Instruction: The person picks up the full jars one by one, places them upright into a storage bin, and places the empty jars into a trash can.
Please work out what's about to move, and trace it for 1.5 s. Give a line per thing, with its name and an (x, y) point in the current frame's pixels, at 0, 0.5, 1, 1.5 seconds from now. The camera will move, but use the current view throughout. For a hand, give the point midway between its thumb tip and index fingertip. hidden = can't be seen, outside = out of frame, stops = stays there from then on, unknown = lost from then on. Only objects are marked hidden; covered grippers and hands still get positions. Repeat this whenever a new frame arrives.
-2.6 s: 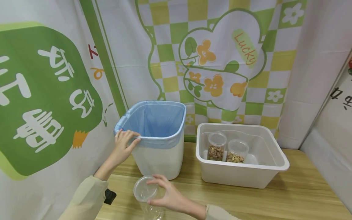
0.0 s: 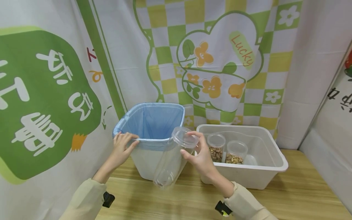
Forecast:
empty clear plastic jar with lid: (174, 158) (180, 142) (182, 121) (177, 110)
right hand: (180, 142) (190, 124) (198, 100) (191, 94)

